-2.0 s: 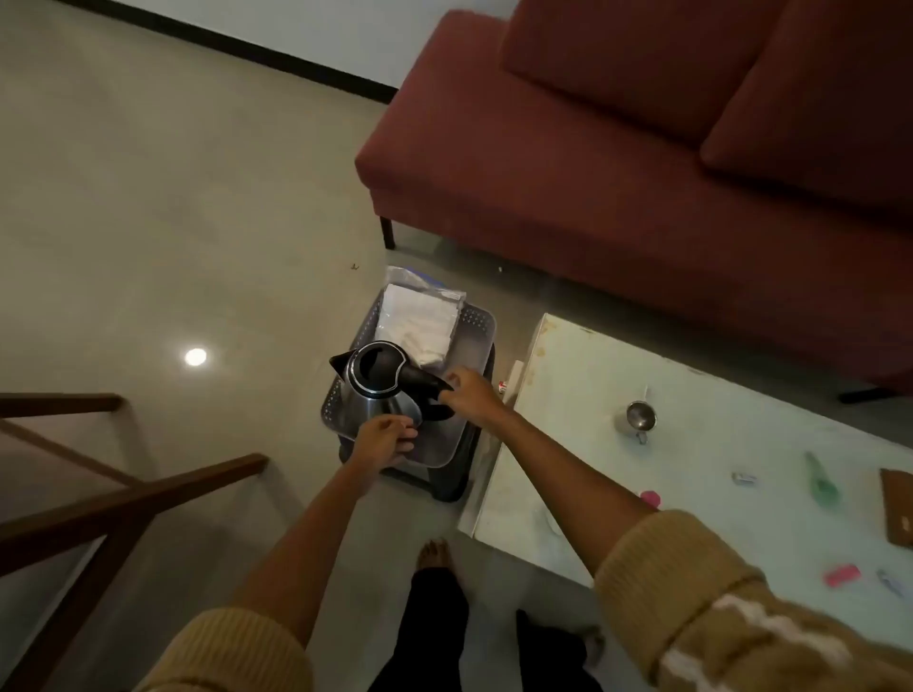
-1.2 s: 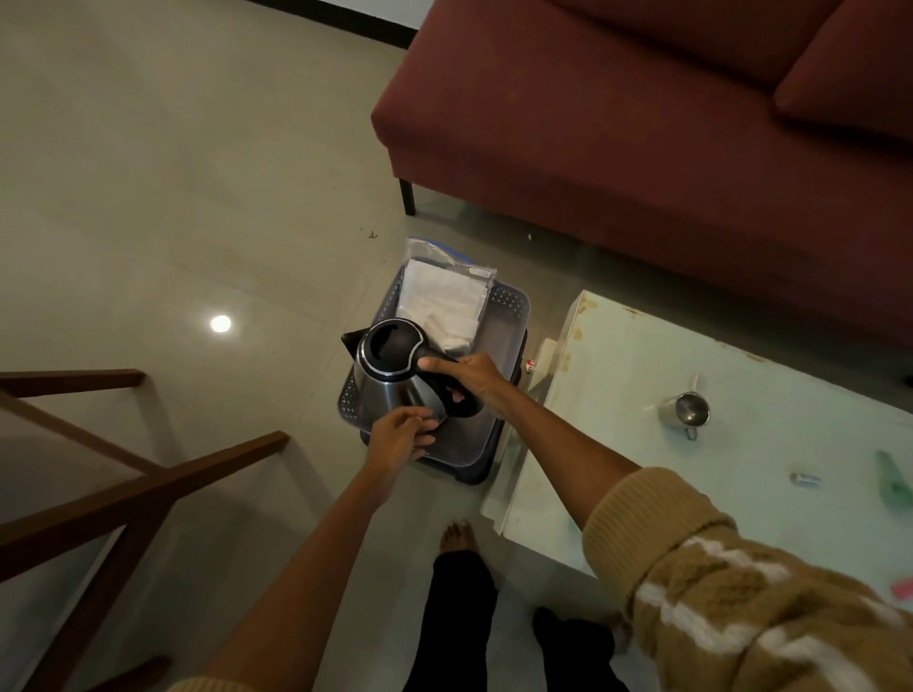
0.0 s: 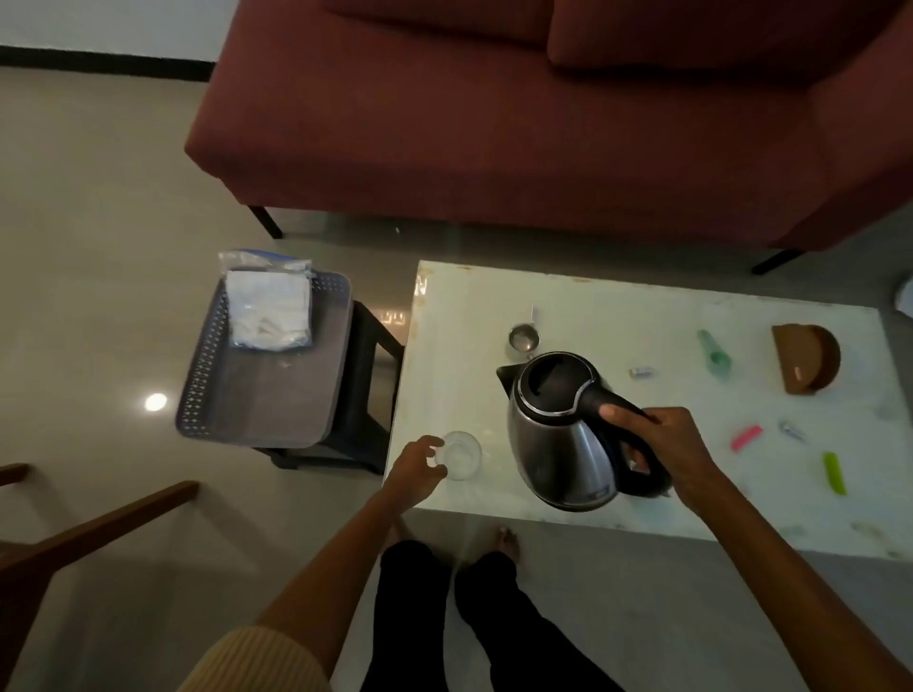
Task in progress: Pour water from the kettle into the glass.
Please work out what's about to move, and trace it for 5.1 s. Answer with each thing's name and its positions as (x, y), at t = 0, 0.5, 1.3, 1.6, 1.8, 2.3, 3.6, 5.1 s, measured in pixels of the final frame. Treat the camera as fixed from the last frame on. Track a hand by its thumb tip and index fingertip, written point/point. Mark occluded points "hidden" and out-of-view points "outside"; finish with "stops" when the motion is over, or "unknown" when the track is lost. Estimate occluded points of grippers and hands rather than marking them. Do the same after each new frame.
steel electric kettle with black lid and handle: (565, 429) (557, 482) (530, 502) stops
left hand: (440, 474)/(441, 451) (467, 488)/(445, 426) (458, 477)/(442, 431) stops
right hand: (600, 409)/(636, 446) (576, 472)/(614, 506) (533, 486)/(575, 516) (526, 481)/(568, 510) (522, 478)/(565, 504) (516, 473)/(556, 502) (514, 472)/(553, 498) (516, 471)/(551, 493)

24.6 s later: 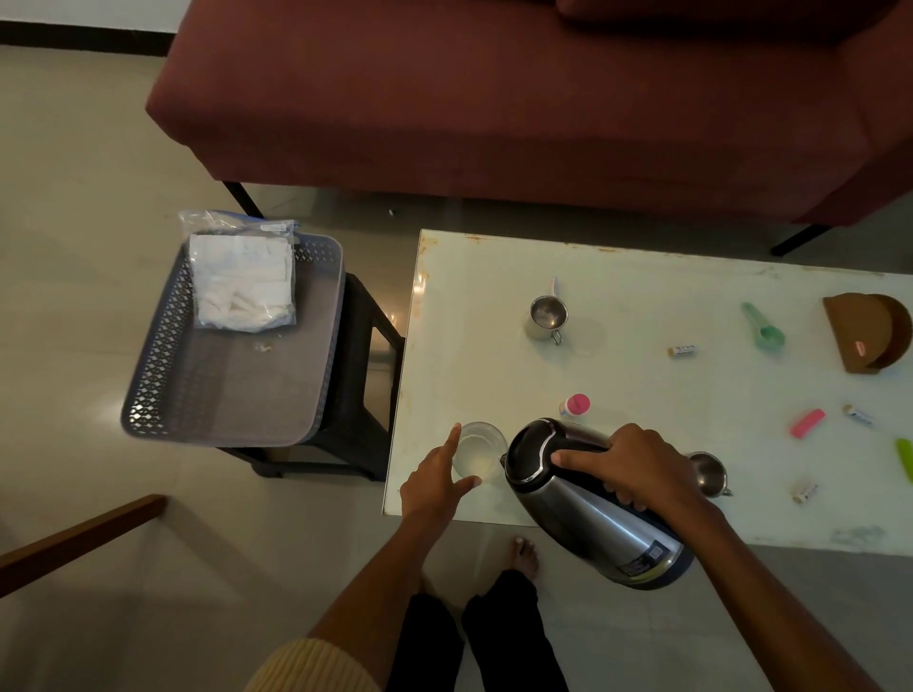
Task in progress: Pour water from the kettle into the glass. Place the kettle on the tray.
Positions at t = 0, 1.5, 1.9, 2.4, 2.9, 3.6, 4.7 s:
steel electric kettle with black lid and handle: (592, 502) (594, 505) (594, 504) (593, 502) (594, 499) (644, 468) (143, 300)
left hand: (481, 476)/(452, 419) (481, 476)/(452, 420) (481, 476)/(451, 419) (481, 476)/(452, 419) (481, 477)/(453, 419) (508, 407)/(517, 423) (60, 310)/(45, 328)
right hand: (550, 452)/(604, 466) (555, 448)/(609, 475) (552, 448)/(606, 476) (552, 449)/(606, 475) (556, 451)/(610, 476) (672, 459)/(746, 507) (220, 325)/(234, 313)

